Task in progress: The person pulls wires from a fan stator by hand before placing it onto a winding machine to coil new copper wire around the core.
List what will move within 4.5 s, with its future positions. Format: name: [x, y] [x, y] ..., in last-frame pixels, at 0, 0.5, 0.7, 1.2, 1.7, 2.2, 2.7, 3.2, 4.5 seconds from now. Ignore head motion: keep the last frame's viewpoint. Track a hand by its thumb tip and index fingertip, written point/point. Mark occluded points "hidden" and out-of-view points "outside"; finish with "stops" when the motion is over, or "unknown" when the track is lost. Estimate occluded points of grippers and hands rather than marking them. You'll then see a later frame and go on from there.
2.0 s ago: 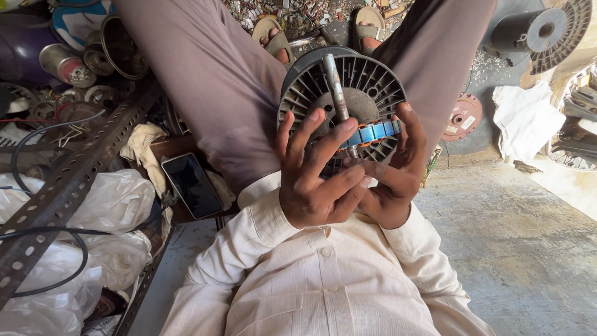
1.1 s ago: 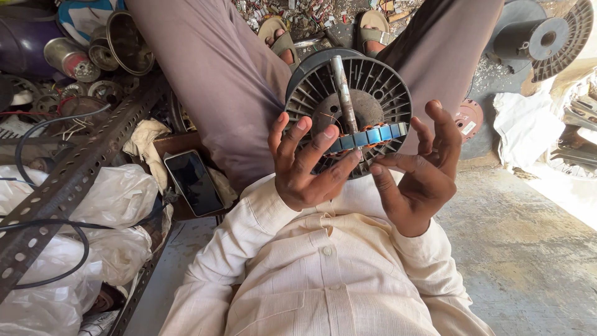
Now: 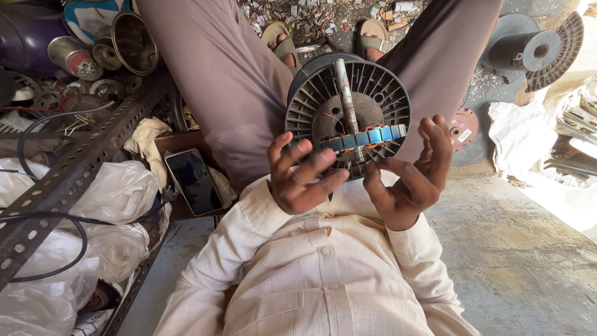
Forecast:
blue fan stator with steel shaft: [357, 140] [355, 142] [355, 143] [347, 144] [295, 197] [295, 149] hidden hidden hidden
black ribbed plastic spool: [347, 116] [347, 116] [347, 116] [347, 116] [455, 39] [516, 66] outside stops
left hand: [342, 175]/[345, 174] [336, 162]/[317, 97] [343, 159]/[325, 91] [327, 165]/[327, 104] [248, 222]/[269, 124] [270, 175]/[246, 107] [402, 85]/outside unknown
right hand: [368, 165]/[378, 163] [398, 149]/[417, 121] [358, 152]/[384, 114] [393, 128]/[404, 88] [509, 55]/[514, 35] [497, 100]/[477, 105] [474, 109]/[477, 106] unknown

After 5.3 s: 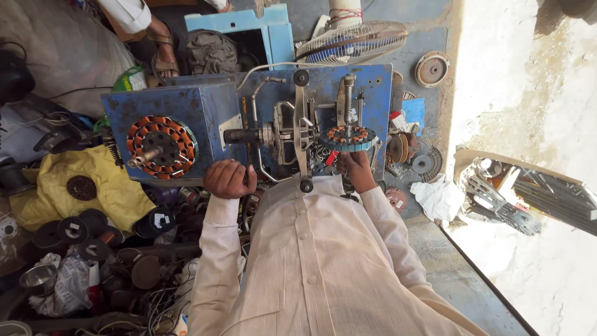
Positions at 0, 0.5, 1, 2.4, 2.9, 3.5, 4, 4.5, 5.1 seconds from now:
blue fan stator with steel shaft: [351, 139] [352, 135] [353, 127] [333, 129] [333, 129] [333, 129] [335, 130] [329, 138] [346, 123]
left hand: [248, 163]/[242, 169] [250, 166]/[244, 172] [251, 166]/[245, 172] [270, 157]/[265, 144] [275, 148]/[272, 126] [274, 149]/[271, 126] [273, 153]/[273, 129] [272, 158]/[273, 135] [271, 156]/[274, 135]
right hand: [344, 152]/[344, 155] [344, 148]/[345, 152] [348, 136]/[350, 140] [368, 163]/[379, 157] [365, 158]/[374, 151] [329, 133]/[328, 133] [347, 133]/[347, 136] [369, 128]/[356, 122] [355, 119]/[360, 108]

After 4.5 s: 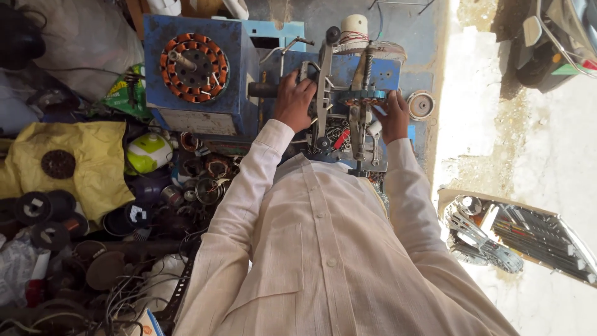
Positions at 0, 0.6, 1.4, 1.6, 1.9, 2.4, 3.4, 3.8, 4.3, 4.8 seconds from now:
blue fan stator with steel shaft: [362, 97] [370, 98] [349, 92] [347, 89] [347, 90] [348, 89] [369, 96] [362, 86] [383, 98] [383, 98]
left hand: [306, 111]/[314, 85] [307, 108]/[315, 85] [309, 112]/[316, 84] [308, 111]/[316, 85] [307, 111]/[315, 84] [307, 107]/[315, 81] [309, 107]/[316, 82] [309, 104]/[313, 77] [305, 144]/[306, 130] [331, 156]/[331, 154]
right hand: [400, 91]/[385, 89] [377, 97]/[383, 87] [375, 80]/[368, 78] [358, 89]/[354, 84] [358, 89]/[354, 84] [354, 87]/[350, 82] [347, 105]/[380, 81] [373, 76]/[378, 74] [416, 131]/[411, 133] [377, 172]/[376, 166]

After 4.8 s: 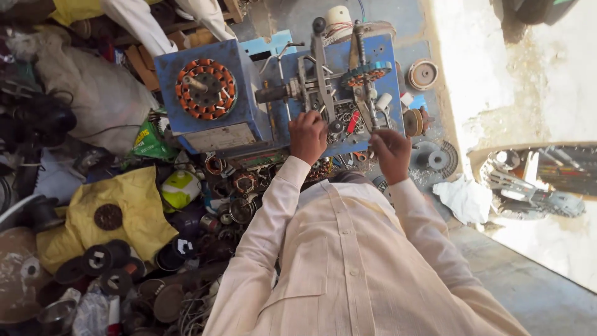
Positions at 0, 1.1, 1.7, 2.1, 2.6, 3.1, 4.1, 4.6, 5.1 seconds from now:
left hand: [325, 132]/[324, 130] [324, 113]/[323, 111] [375, 77]/[370, 73] [370, 87]/[367, 88] [376, 102]/[373, 99] [383, 81]/[378, 80] [388, 74]/[380, 71] [389, 73]/[382, 67] [389, 79]/[383, 73]
right hand: [374, 138]/[372, 133] [382, 71]/[373, 79] [383, 65]/[376, 76] [376, 42]/[377, 46] [386, 71]/[383, 78] [377, 93]/[380, 94] [398, 89]/[395, 87] [399, 74]/[409, 56] [388, 89]/[385, 91]

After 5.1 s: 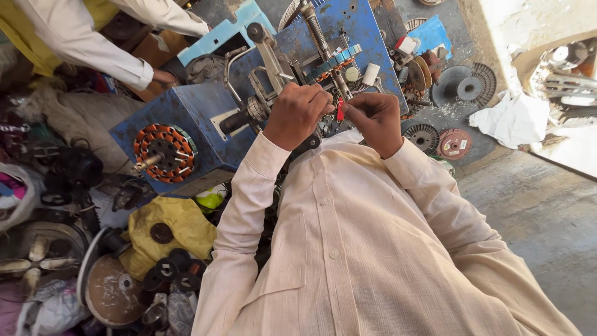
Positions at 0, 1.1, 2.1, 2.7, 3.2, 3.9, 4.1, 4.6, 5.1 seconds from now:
blue fan stator with steel shaft: [334, 64] [334, 64] [334, 64] [334, 64] [334, 64] [334, 64] [330, 84] [338, 91] [333, 75]
left hand: [335, 107]/[326, 100] [336, 52]/[327, 54] [346, 63]/[342, 61] [346, 70]/[339, 66] [337, 74]/[335, 74] [350, 116]/[330, 99] [355, 113]/[333, 100] [349, 103]/[339, 111] [358, 114]/[344, 113]
right hand: [344, 108]/[343, 110] [365, 94]/[365, 103] [354, 94]/[352, 98] [353, 98]/[353, 107] [347, 101]/[349, 110] [361, 72]/[362, 56] [353, 66]/[343, 43] [353, 78]/[334, 64] [352, 69]/[329, 54]

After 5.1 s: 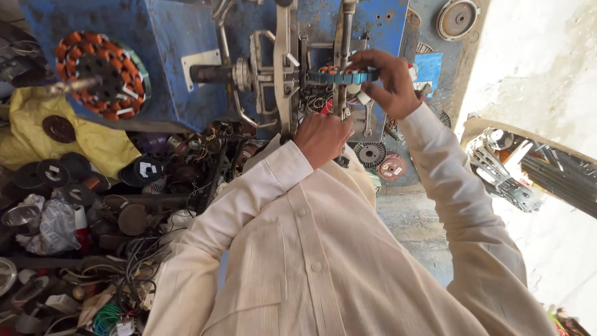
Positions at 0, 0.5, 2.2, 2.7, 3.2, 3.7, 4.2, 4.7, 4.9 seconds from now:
blue fan stator with steel shaft: [342, 77] [349, 50] [369, 73] [364, 94] [359, 89] [377, 92] [376, 95] [372, 102] [369, 105]
left hand: [354, 136]/[340, 127] [336, 111]/[326, 99] [340, 48]/[335, 49] [326, 104]/[323, 100] [333, 122]/[335, 115] [337, 93]/[340, 88] [339, 78]/[336, 76] [341, 61]/[336, 60] [340, 63]/[336, 61]
right hand: [370, 88]/[354, 59] [350, 77]/[362, 48] [378, 98]/[357, 74] [368, 108]/[348, 83] [337, 105]/[342, 65] [349, 102]/[360, 77] [345, 103]/[362, 77] [371, 108]/[360, 78] [389, 92]/[366, 66]

